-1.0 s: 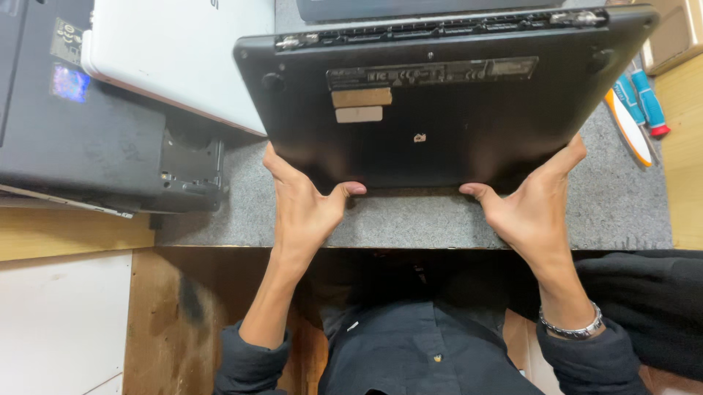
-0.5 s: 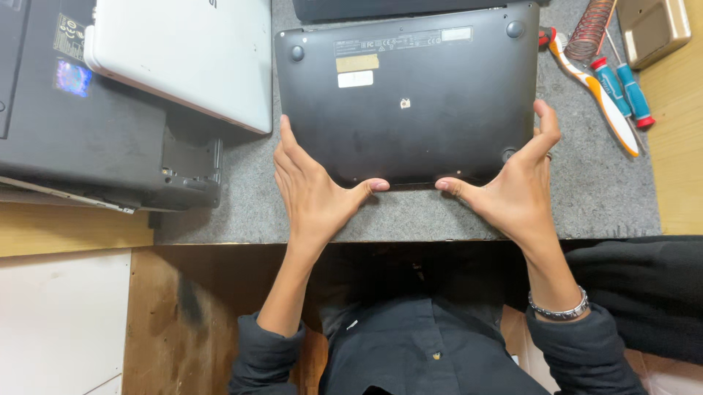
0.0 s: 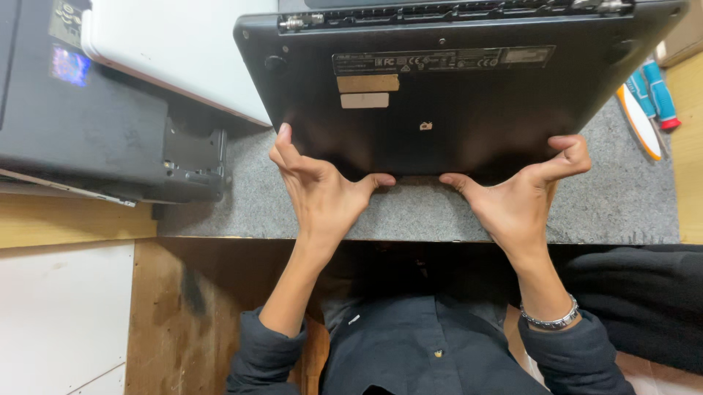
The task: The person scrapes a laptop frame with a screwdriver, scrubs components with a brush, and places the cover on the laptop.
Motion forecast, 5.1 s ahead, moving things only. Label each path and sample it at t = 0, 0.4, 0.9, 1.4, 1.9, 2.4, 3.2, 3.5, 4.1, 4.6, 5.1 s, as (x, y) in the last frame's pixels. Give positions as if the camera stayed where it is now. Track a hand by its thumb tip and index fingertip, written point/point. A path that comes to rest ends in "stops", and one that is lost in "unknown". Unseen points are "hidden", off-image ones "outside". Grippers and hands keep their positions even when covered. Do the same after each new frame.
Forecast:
black ASUS laptop: (437, 101) (418, 108) (424, 139) (423, 130) (419, 123) (450, 148) (439, 241) (447, 198) (446, 157) (478, 3) outside
left hand: (395, 172)/(288, 138) (323, 160)/(293, 124) (308, 173)/(310, 185) (303, 176)/(321, 164) (282, 159)/(304, 140) (264, 178)/(297, 136) (246, 259)/(282, 182) (313, 228)/(305, 177) (332, 159)/(312, 127) (310, 37)/outside outside
right hand: (442, 166)/(550, 149) (516, 158)/(579, 136) (557, 161)/(537, 162) (555, 172)/(538, 137) (568, 156)/(565, 120) (583, 179)/(593, 137) (577, 223)/(581, 189) (537, 231)/(561, 163) (529, 195)/(584, 136) (616, 11)/outside outside

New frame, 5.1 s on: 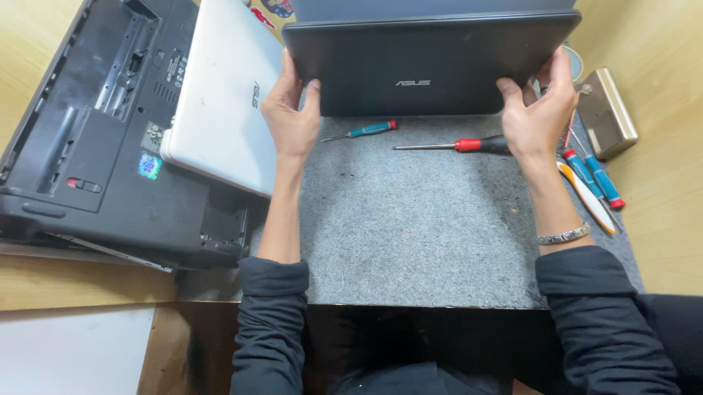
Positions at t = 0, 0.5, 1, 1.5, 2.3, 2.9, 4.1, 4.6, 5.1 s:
white ASUS laptop: (225, 101) (225, 101) (225, 101) (235, 93) (230, 108) (250, 81) (436, 232) (429, 232) (429, 232)
left hand: (314, 83)/(287, 52) (320, 86)/(295, 55) (324, 95)/(302, 68) (237, 88)/(208, 69) (220, 126)/(188, 112) (287, 149)/(270, 134) (340, 208)/(340, 195) (341, 197)/(319, 225) (355, 197)/(330, 176)
right hand: (504, 82)/(533, 48) (491, 88)/(522, 55) (490, 97)/(516, 69) (488, 102)/(520, 68) (315, 190)/(315, 150) (293, 221)/(296, 159) (519, 233)/(545, 248) (507, 211)/(538, 239) (515, 208)/(531, 217)

